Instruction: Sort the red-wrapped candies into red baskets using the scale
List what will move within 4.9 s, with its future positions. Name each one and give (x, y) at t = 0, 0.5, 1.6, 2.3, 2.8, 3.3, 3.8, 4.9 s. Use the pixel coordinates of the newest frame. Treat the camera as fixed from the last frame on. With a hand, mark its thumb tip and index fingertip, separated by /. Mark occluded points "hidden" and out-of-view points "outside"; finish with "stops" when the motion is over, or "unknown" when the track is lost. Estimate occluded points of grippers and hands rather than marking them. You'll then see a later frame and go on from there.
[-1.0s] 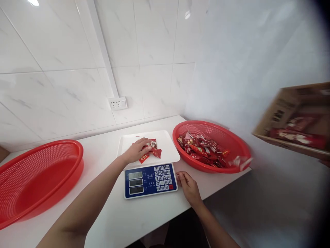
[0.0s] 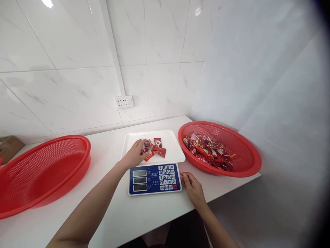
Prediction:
orange and dark red candy pair: (147, 155) hidden (145, 155) (144, 155) (140, 154) (102, 137) (70, 156) (70, 156)
small dark red candies: (147, 143) (141, 146) (146, 143) stops
left hand: (151, 152)/(147, 140) (163, 152)/(163, 145) (149, 157)/(149, 152) (149, 158)/(148, 154) (142, 154)/(139, 153) (103, 139)/(102, 143) (137, 146)/(141, 140) (153, 156)/(151, 140)

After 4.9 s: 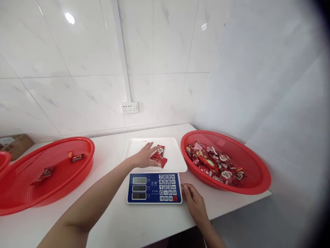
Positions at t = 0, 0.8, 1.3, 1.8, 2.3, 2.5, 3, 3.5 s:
bunch of red candy packets: (159, 156) (105, 142) (70, 170) stops
large red and white snack packet: hidden hidden hidden hidden hidden hidden (216, 147) (152, 153)
left hand: (155, 163)/(154, 146) (113, 141)/(110, 137) (121, 165)/(118, 156) (139, 164)/(141, 155) (121, 156)/(125, 152) (121, 156)/(125, 152) (122, 156)/(127, 154) (111, 157)/(117, 154)
right hand: (185, 186)/(181, 187) (185, 186)/(181, 188) (206, 171)/(201, 167) (208, 174)/(200, 164) (209, 166)/(203, 156) (205, 166)/(200, 158) (217, 141)/(218, 135) (158, 145)/(156, 135)

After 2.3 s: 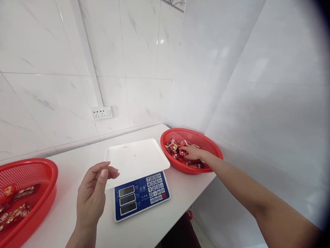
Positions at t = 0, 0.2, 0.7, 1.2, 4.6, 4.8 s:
large red and white snack packet: hidden hidden (188, 141) (135, 160) (126, 166) (126, 166)
left hand: (105, 171)/(108, 165) (105, 171)/(109, 165) (107, 171)/(110, 166) (93, 175)/(99, 170) (104, 171)/(102, 168) unknown
right hand: (185, 159)/(179, 151) (183, 160)/(177, 154) (188, 136)/(187, 132) (141, 150)/(137, 140) (192, 165)/(190, 153) (193, 163)/(189, 152)

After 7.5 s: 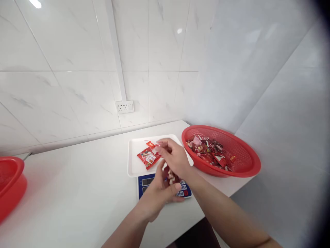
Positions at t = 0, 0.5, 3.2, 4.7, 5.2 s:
dark red packet with white lettering: (178, 159) (178, 170) (166, 163) stops
dark red packet with white lettering: (171, 176) (166, 182) (121, 160) (122, 161) (152, 188)
left hand: (180, 182)/(169, 158) (175, 183)/(176, 182) (123, 156)/(123, 154) (126, 156)/(127, 155) (157, 189)/(158, 187)
right hand: (157, 145)/(156, 143) (176, 170)/(172, 163) unknown

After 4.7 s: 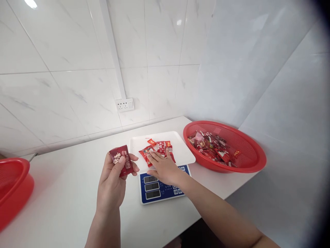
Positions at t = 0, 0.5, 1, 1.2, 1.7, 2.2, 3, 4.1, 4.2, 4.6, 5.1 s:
empty red plastic basket: (10, 189) (10, 189) (10, 189) (10, 189) (10, 189) (10, 189) hidden (86, 168) stops
large red and white snack packet: (147, 154) (147, 154) (147, 154) (147, 154) (147, 154) (147, 154) (147, 154) (152, 158) (148, 155) (134, 158) (113, 162)
small orange-red candy: (152, 143) (152, 143) (152, 143) (152, 143) (152, 143) (152, 143) (152, 143) (152, 143) (152, 143) (152, 143) (143, 141)
dark red packet with white lettering: (121, 161) (153, 186) (173, 203) (173, 205) (221, 155) hidden hidden hidden hidden hidden hidden
left hand: (125, 155)/(126, 154) (158, 187)/(159, 185) (181, 217)/(170, 207) (183, 218)/(165, 214) (162, 185)/(167, 168) (121, 163)/(116, 156) unknown
right hand: (146, 171)/(146, 154) (162, 187)/(156, 178) (179, 209)/(184, 214) (182, 212)/(190, 216) (215, 155)/(212, 161) (210, 174)/(206, 177) (198, 174)/(195, 179) stops

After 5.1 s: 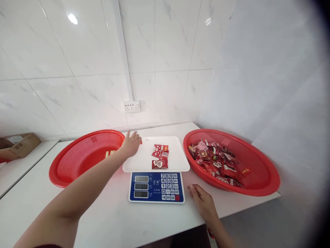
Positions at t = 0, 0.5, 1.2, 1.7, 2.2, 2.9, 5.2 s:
red candy packet with white dots: (157, 151) (157, 151) (100, 158) stops
small orange-red candy: (140, 142) (105, 166) (105, 166) (105, 166) (105, 166) (105, 166) hidden
red candy packet with orange end: (165, 152) (165, 152) (165, 152) (165, 152) (165, 152) (167, 145) hidden
dark red packet with white lettering: (159, 164) (159, 164) (159, 164) (159, 163) hidden hidden (99, 167)
left hand: (135, 144)/(141, 141) (159, 148)/(157, 142) (137, 148)/(137, 146) (160, 165)/(158, 161) (144, 146)/(142, 141) (170, 149)/(168, 144) unknown
right hand: (190, 186)/(188, 191) (191, 186)/(188, 191) (191, 186)/(187, 191) (191, 186)/(188, 191) (190, 186)/(188, 192) (191, 187)/(188, 192) (206, 137)/(203, 137)

